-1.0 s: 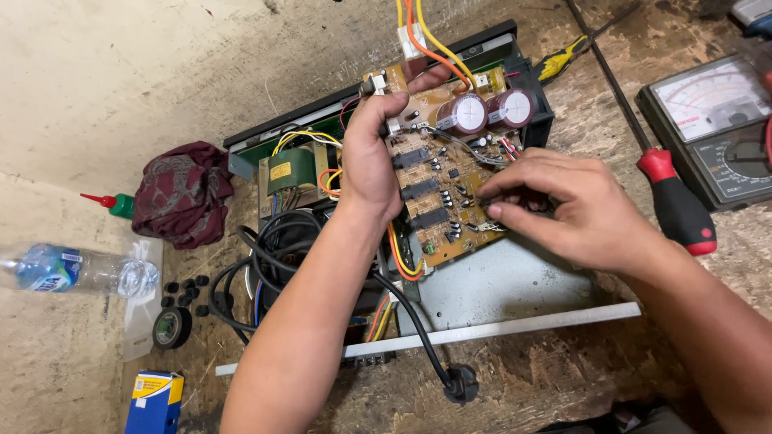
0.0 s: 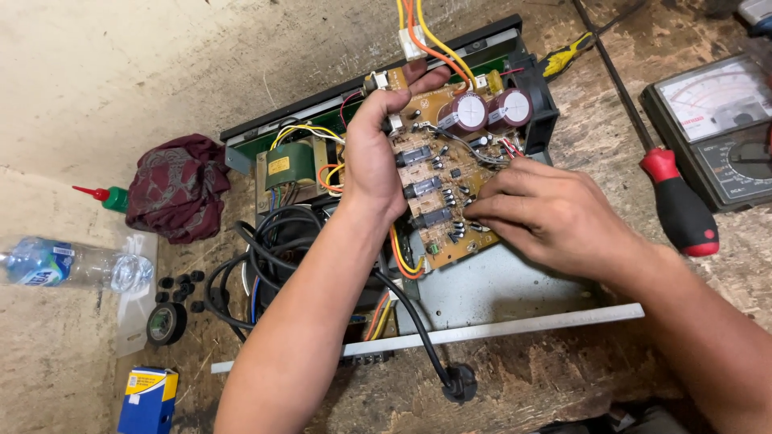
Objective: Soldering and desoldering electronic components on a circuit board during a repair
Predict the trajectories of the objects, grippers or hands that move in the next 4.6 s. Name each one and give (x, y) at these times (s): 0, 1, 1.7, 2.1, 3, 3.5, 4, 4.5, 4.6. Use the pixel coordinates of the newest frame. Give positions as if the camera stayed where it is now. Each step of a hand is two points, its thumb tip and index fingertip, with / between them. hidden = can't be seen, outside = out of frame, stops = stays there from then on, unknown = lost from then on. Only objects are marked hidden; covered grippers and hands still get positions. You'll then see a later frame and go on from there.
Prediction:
left hand: (403, 93)/(444, 76) (403, 94)/(442, 77) (400, 95)/(440, 76) (397, 94)/(419, 75) (392, 96)/(416, 82) (394, 98)/(415, 84) (398, 99)/(421, 82) stops
right hand: (481, 219)/(468, 210) (475, 221)/(468, 212) (482, 218)/(469, 213) (465, 271)/(468, 212) (467, 263)/(471, 224) (468, 267)/(473, 221) (475, 259)/(478, 222) stops

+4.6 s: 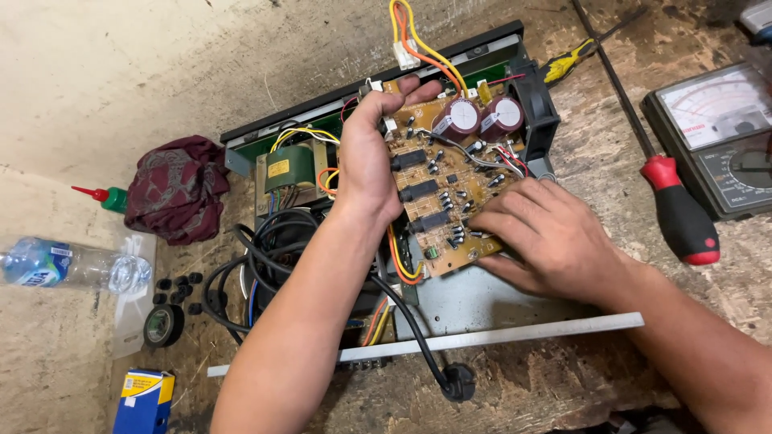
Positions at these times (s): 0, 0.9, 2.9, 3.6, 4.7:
brown and green circuit board: (455, 174) (642, 116) (658, 151) stops
left hand: (396, 96)/(419, 80) (502, 140)/(494, 58) (482, 124)/(470, 58) (481, 111)/(473, 58) (521, 120)/(519, 83)
right hand: (468, 260)/(475, 221) (660, 195)/(661, 170) outside/(652, 391) outside outside

